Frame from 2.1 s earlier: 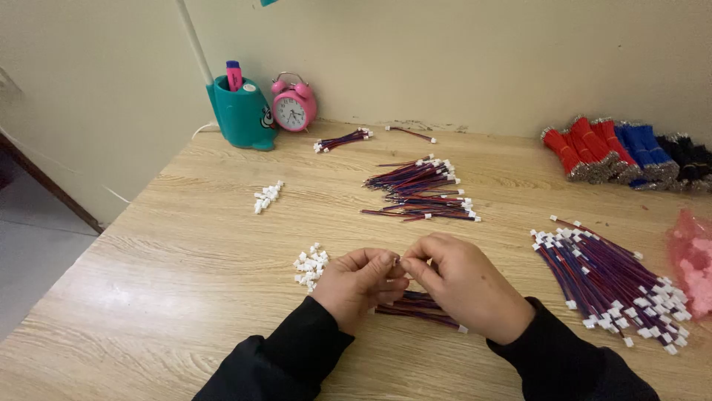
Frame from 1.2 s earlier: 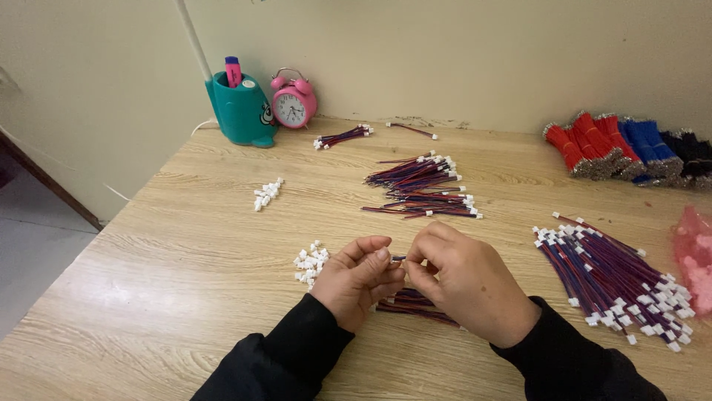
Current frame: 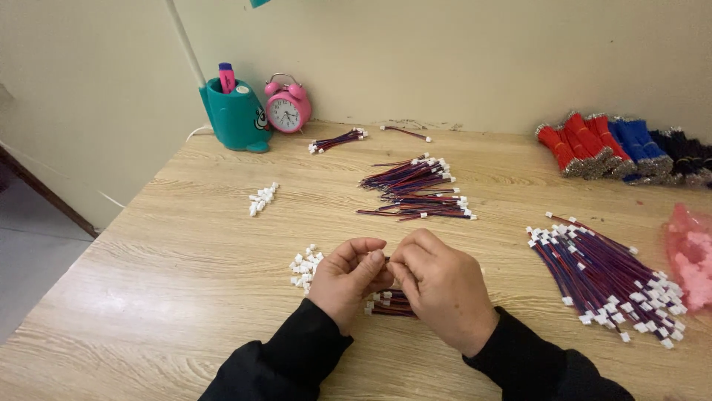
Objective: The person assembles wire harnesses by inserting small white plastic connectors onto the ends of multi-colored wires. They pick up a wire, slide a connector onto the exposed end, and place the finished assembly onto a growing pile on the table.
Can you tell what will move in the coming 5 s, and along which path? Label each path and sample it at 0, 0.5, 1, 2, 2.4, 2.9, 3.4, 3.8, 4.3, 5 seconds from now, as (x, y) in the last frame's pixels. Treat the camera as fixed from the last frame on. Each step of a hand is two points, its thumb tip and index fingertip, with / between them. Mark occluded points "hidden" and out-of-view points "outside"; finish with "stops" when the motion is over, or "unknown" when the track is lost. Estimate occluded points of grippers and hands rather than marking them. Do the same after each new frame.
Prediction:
multi-colored wire harness: (392, 261) (421, 276) (431, 288) hidden hidden hidden hidden hidden hidden hidden
multi-colored wire harness: hidden (389, 214) (394, 214) (403, 261) (408, 248) (400, 262) (401, 259) (400, 255) (403, 265) (403, 267)
left hand: (379, 256)/(380, 246) (381, 257)/(383, 251) (388, 264)/(392, 264) (395, 262)/(390, 262) (368, 253)/(371, 259) (384, 263)/(383, 271) (382, 257)/(385, 261) (380, 255)/(380, 264) (389, 261)/(393, 266) (312, 236)/(309, 233)
right hand: (393, 265)/(399, 270) (444, 217)/(441, 212) (419, 218)/(422, 212) (406, 265)/(408, 267) (436, 242)/(440, 252) (398, 265)/(403, 255) (405, 258)/(416, 273) (405, 256)/(403, 259) (405, 264)/(408, 272) (406, 267)/(414, 280)

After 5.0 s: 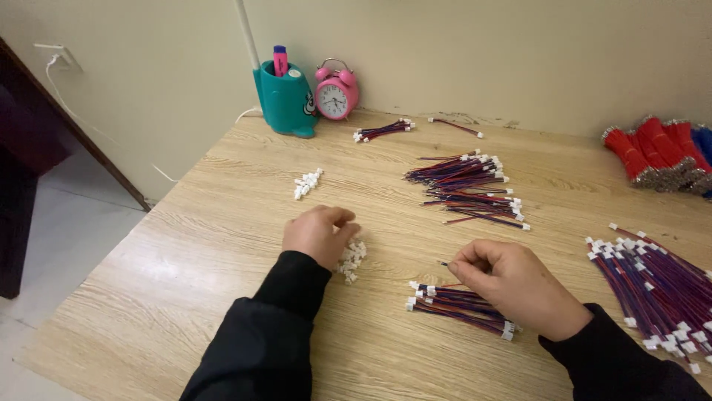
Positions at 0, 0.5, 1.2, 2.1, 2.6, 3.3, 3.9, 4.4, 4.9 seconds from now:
left hand: (356, 224)/(351, 221) (357, 229)/(355, 236) (349, 226)/(359, 236) (435, 258)/(435, 262) (435, 262)/(434, 265) (427, 255)/(430, 253) (430, 260)/(432, 255) stops

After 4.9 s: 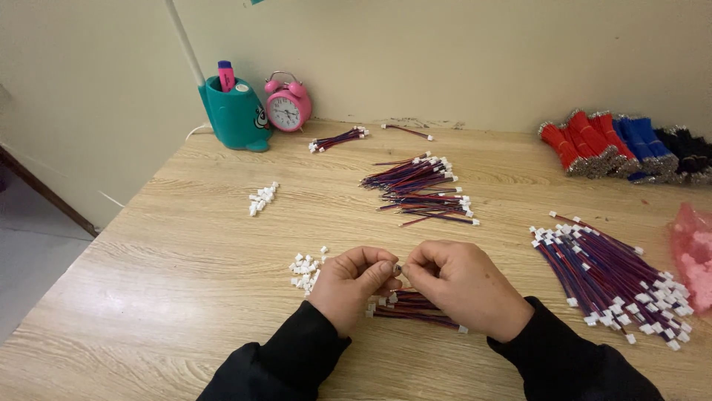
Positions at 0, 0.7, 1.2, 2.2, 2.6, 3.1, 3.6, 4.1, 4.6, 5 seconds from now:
multi-colored wire harness: (402, 268) (416, 263) (404, 261) (398, 265) (423, 273) (433, 288) (433, 288) hidden hidden hidden
multi-colored wire harness: (437, 218) (437, 218) (437, 218) (437, 218) (437, 218) (437, 214) (448, 192) (415, 214) (383, 257) (397, 234)
left hand: (390, 265)/(391, 262) (379, 256)/(381, 252) (382, 259)/(383, 254) (383, 262)/(384, 257) (380, 263)/(385, 260) (390, 271)/(392, 272) (374, 251)/(373, 231) (379, 252)/(374, 226) (389, 258)/(395, 257) (364, 248)/(368, 248)
right hand: (408, 268)/(414, 282) (396, 269)/(395, 268) (409, 269)/(413, 270) (399, 266)/(407, 272) (462, 220)/(460, 217) (467, 222)/(472, 226) (470, 199)/(466, 186) (431, 224)/(431, 213) (402, 255)/(398, 245) (443, 222)/(441, 212)

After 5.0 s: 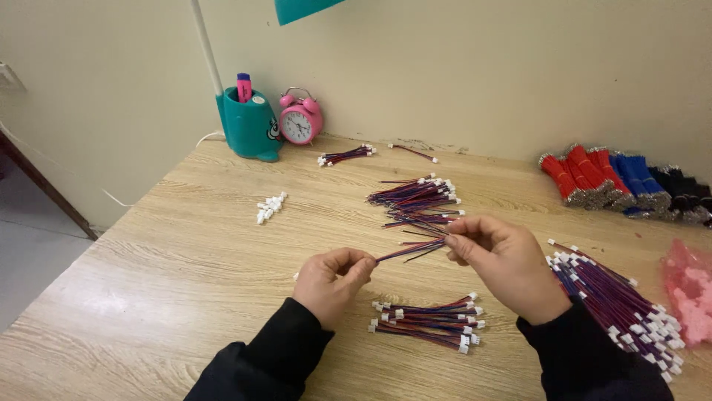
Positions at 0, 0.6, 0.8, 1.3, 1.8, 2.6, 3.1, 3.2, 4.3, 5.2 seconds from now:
multi-colored wire harness: (409, 251) (400, 275) (406, 271) (402, 269) (399, 279) (398, 278) (400, 277) stops
small white plastic connector: hidden hidden hidden hidden hidden (337, 286) (337, 286) (338, 287) (391, 280) (389, 281)
left hand: (370, 263)/(373, 263) (389, 271)/(393, 262) (380, 267)/(386, 265) (387, 268)/(387, 277) (392, 275)/(394, 278) (331, 256)/(326, 259) (332, 267)/(338, 265) (333, 292)/(346, 289) (385, 279)/(392, 280) (381, 275)/(388, 277)
right hand: (449, 242)/(447, 232) (407, 276)/(411, 282) (412, 271)/(414, 282) (410, 270)/(412, 281) (411, 279)/(408, 285) (411, 278)/(413, 289) (412, 277)/(415, 290) (412, 277)/(416, 290) (409, 285)/(411, 293) (406, 283)/(412, 295)

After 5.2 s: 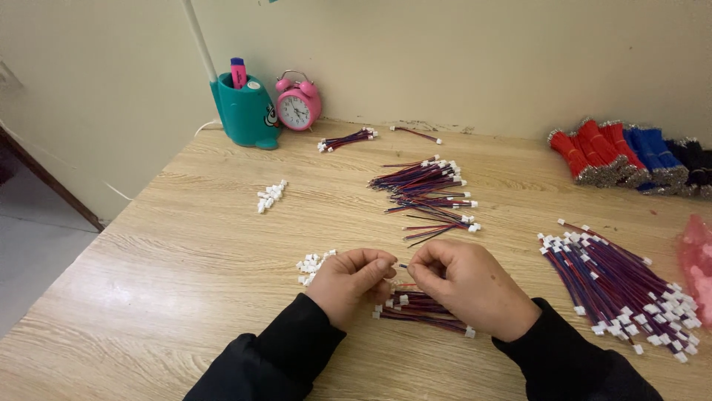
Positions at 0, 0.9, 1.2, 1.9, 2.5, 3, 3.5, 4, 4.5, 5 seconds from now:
left hand: (385, 261)/(392, 262) (388, 266)/(396, 257) (390, 269)/(395, 259) (391, 271)/(393, 257) (392, 277)/(394, 261) (384, 262)/(386, 244) (387, 269)/(390, 250) stops

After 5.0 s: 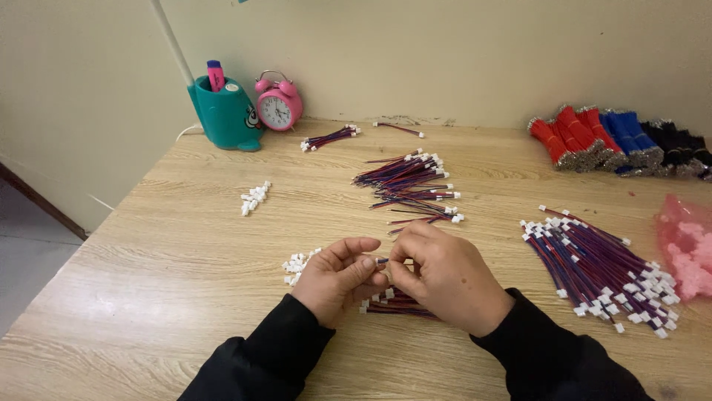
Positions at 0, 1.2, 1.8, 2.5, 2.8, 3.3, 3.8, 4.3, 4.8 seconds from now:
multi-colored wire harness: (388, 261) (434, 281) hidden hidden hidden hidden hidden hidden hidden
multi-colored wire harness: hidden (421, 211) (472, 232) (524, 262) (531, 279) (465, 252) (413, 252) (403, 256) (403, 267)
left hand: (371, 263)/(373, 246) (407, 288)/(405, 284) (480, 264)/(480, 239) (517, 271)/(509, 266) (494, 288)/(493, 297) (425, 264)/(425, 275) (386, 254)/(389, 255) (387, 256)/(389, 263) (390, 262)/(392, 266)
right hand: (394, 267)/(401, 270) (445, 221)/(451, 223) (508, 229)/(503, 250) (552, 262)/(530, 267) (567, 268)/(568, 293) (509, 239)/(502, 208) (417, 253)/(433, 270) (413, 254)/(417, 270) (409, 264)/(413, 276)

